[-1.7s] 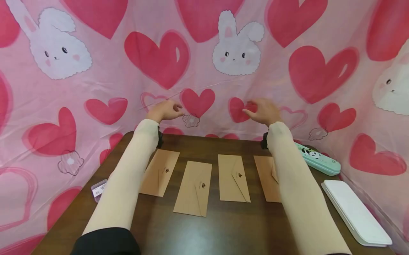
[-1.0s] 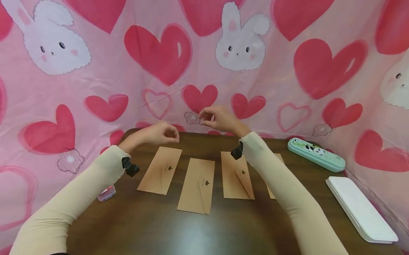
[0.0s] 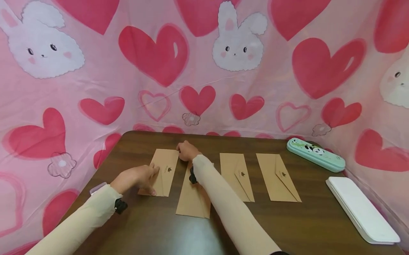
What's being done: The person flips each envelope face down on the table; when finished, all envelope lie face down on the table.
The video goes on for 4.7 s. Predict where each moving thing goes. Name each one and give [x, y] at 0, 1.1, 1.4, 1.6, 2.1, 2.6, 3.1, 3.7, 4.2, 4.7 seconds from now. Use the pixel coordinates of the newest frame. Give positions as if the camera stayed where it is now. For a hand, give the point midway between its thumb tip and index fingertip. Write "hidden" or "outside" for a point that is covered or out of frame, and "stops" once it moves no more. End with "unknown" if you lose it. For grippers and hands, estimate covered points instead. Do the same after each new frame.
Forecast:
left hand: [156, 183] [159, 182] [162, 179] [162, 180] [164, 185] [159, 173] [159, 180] stops
right hand: [177, 153] [174, 145] [172, 142] [169, 140] [166, 139] [167, 138] [166, 138] [168, 140] [169, 150] [169, 152]

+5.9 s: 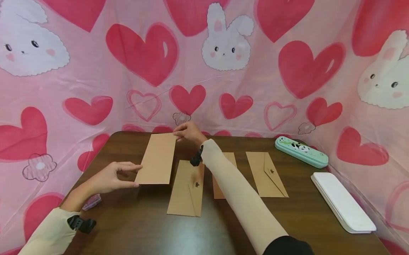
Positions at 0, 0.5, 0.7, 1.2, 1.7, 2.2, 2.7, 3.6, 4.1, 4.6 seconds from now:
brown paper envelope: [157, 159] [155, 162] [153, 164] stops
brown paper envelope: [187, 188] [187, 188] [187, 188] [187, 188] [187, 188] [187, 188] [187, 188] [188, 177] stops
left hand: [138, 178] [137, 180] [137, 181] [136, 185] [165, 186] [182, 205] [181, 204] [187, 195] [189, 195] [190, 187]
right hand: [172, 134] [169, 139] [166, 145] [162, 156] [198, 153] [200, 165] [202, 164] [189, 149] [185, 146] [184, 146]

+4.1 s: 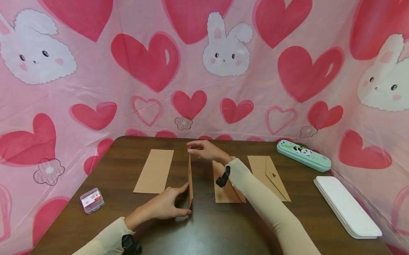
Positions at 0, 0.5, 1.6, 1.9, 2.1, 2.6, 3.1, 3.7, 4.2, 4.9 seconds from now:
brown paper envelope: [190, 181] [189, 182] [186, 178] [186, 178] [187, 178] [185, 176] [187, 168] [190, 168] [187, 171] [185, 172]
left hand: [190, 198] [192, 189] [190, 196] [190, 195] [190, 196] [186, 192] [177, 186] [178, 188] [175, 187] [173, 195]
right hand: [186, 150] [186, 149] [190, 154] [189, 160] [188, 161] [190, 160] [199, 148] [204, 142] [198, 152] [196, 156]

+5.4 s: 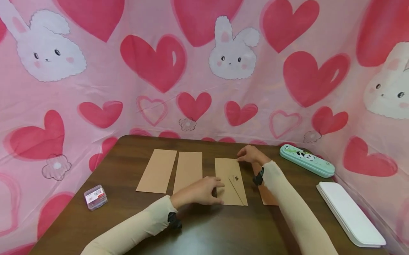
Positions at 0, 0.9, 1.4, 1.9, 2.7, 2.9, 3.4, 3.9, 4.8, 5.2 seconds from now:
brown paper envelope: [230, 181] [230, 180] [230, 178] [227, 173] [224, 172] [225, 173] [226, 173] [226, 170] stops
left hand: [225, 196] [225, 206] [227, 197] [227, 191] [226, 184] [231, 182] [237, 187] [236, 187] [234, 187] [229, 183]
right hand: [238, 158] [238, 160] [235, 154] [227, 146] [221, 144] [222, 145] [224, 144] [227, 146] [221, 158] [226, 155]

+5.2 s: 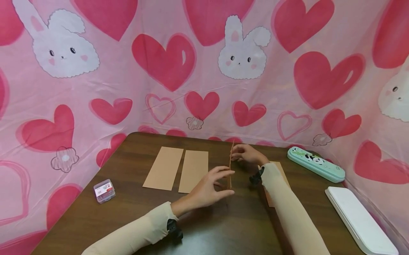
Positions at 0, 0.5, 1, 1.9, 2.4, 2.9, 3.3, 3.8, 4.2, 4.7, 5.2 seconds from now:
brown paper envelope: [275, 184] [275, 184] [275, 184] [275, 184] [275, 184] [279, 185] [277, 185] [277, 181] [273, 174] stops
left hand: [235, 184] [226, 179] [225, 180] [215, 196] [261, 200] unknown
right hand: [233, 155] [244, 145] [244, 142] [234, 157] [280, 164] [282, 167] [283, 166] [279, 161] [266, 148] [261, 145] [259, 146]

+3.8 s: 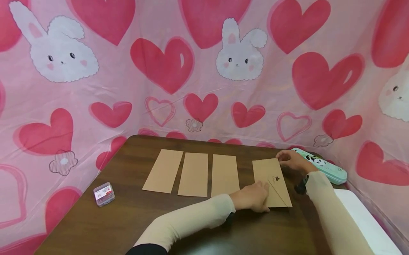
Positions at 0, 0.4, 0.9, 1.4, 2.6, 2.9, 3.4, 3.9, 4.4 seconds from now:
brown paper envelope: [271, 183] [266, 176] [263, 175] [262, 175] [259, 170] [260, 171] [259, 168] [262, 167] [262, 173]
left hand: [271, 201] [269, 195] [267, 196] [276, 189] [277, 191] [276, 191] [271, 187] [257, 185] [257, 193]
right hand: [278, 162] [265, 149] [260, 147] [258, 147] [259, 158] [255, 161] [259, 158] [275, 147] [272, 150]

